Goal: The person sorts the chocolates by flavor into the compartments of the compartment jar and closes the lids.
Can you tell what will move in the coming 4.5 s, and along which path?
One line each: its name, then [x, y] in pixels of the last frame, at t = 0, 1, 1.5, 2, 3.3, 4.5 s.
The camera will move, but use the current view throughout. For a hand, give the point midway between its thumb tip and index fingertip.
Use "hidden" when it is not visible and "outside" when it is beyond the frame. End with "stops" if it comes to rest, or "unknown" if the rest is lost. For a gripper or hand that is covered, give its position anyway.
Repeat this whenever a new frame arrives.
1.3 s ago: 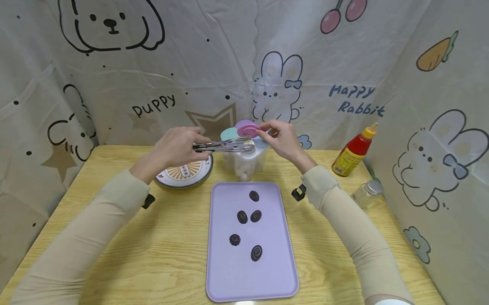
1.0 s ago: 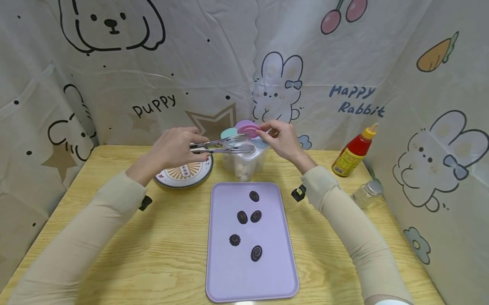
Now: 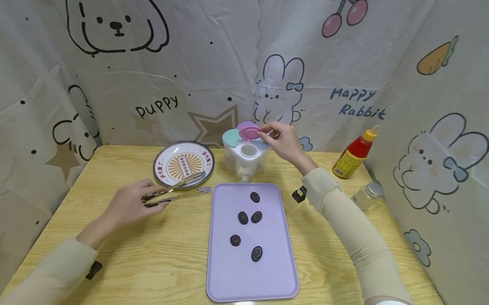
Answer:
metal tongs: [174, 191] [165, 211] [189, 210] stops
left hand: [168, 198] [162, 214] [177, 188] [221, 153] [245, 155] [246, 155]
right hand: [259, 134] [258, 134] [258, 135] [258, 137] [255, 156] [255, 153]

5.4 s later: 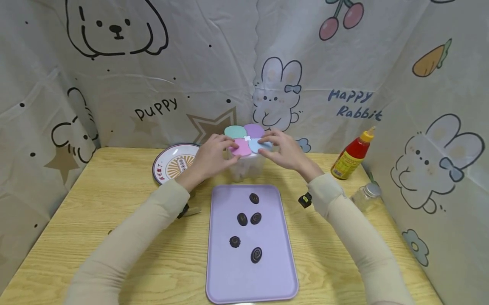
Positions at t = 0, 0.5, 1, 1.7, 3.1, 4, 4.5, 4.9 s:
metal tongs: [190, 212] [190, 212] [190, 212] [190, 212] [190, 212] [190, 212] [169, 210] [166, 211]
left hand: [238, 153] [229, 148] [234, 149] [233, 150] [233, 150] [203, 175] [170, 209] [164, 216]
right hand: [258, 147] [257, 155] [249, 158] [249, 157] [256, 136] stops

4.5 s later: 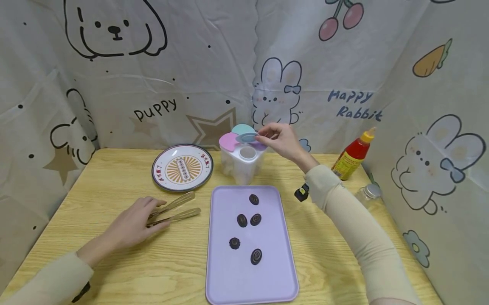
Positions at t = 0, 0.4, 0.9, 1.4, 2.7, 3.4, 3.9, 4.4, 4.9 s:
metal tongs: [167, 213] [165, 213] [166, 214] [171, 216] [202, 244] [203, 242] [199, 229] [203, 183] [217, 157]
round fluted dark chocolate: [235, 243] [235, 243] [235, 243] [235, 243] [235, 243] [235, 242] [234, 228] [238, 178] [247, 150]
left hand: [170, 211] [163, 217] [165, 219] [172, 220] [197, 244] [197, 242] [195, 230] [198, 187] [211, 160]

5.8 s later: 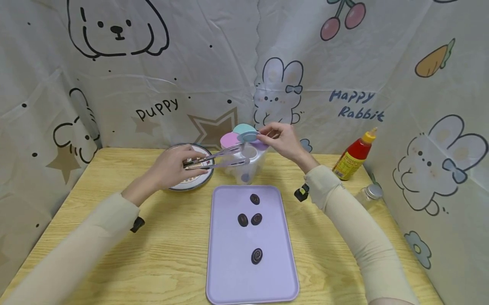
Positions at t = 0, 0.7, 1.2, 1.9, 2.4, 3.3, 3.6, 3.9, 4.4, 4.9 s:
metal tongs: [215, 159] [211, 213] [215, 219] [214, 213] [213, 184] [220, 153] [221, 152] [221, 152] [213, 171] [218, 212]
oval dark chocolate: [243, 220] [243, 220] [243, 220] [241, 213] [243, 179] [245, 146] [246, 147] hidden hidden hidden
left hand: [207, 166] [206, 213] [210, 220] [208, 215] [206, 189] [213, 158] [213, 158] [213, 159] [207, 176] [211, 213]

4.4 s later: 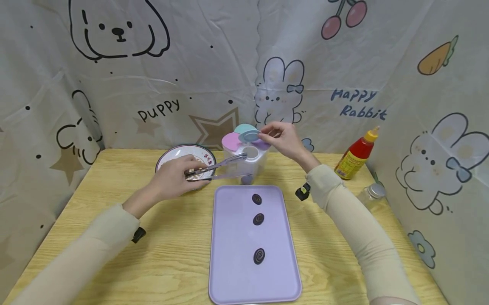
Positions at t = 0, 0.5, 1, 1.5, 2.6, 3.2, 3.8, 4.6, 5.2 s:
metal tongs: [215, 171] [220, 213] [228, 244] [231, 248] [245, 239] [250, 239] [243, 225] [221, 162] [225, 151]
oval swirl dark chocolate: [259, 256] [259, 256] [259, 256] [260, 254] [274, 249] [275, 244] [269, 226] [249, 158] [249, 149]
left hand: [209, 176] [213, 214] [220, 243] [222, 246] [234, 237] [239, 237] [232, 226] [212, 167] [215, 155]

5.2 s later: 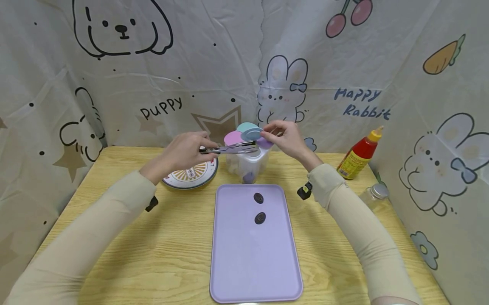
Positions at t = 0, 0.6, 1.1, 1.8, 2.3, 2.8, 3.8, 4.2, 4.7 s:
metal tongs: [228, 150] [220, 160] [221, 188] [235, 217] [238, 217] [235, 216] [222, 159] [224, 152] [223, 155]
oval dark chocolate: [260, 219] [260, 219] [260, 219] [260, 219] [263, 218] [262, 218] [252, 153] [251, 147] hidden
left hand: [218, 154] [213, 164] [214, 191] [225, 218] [228, 218] [226, 217] [212, 164] [214, 156] [215, 161]

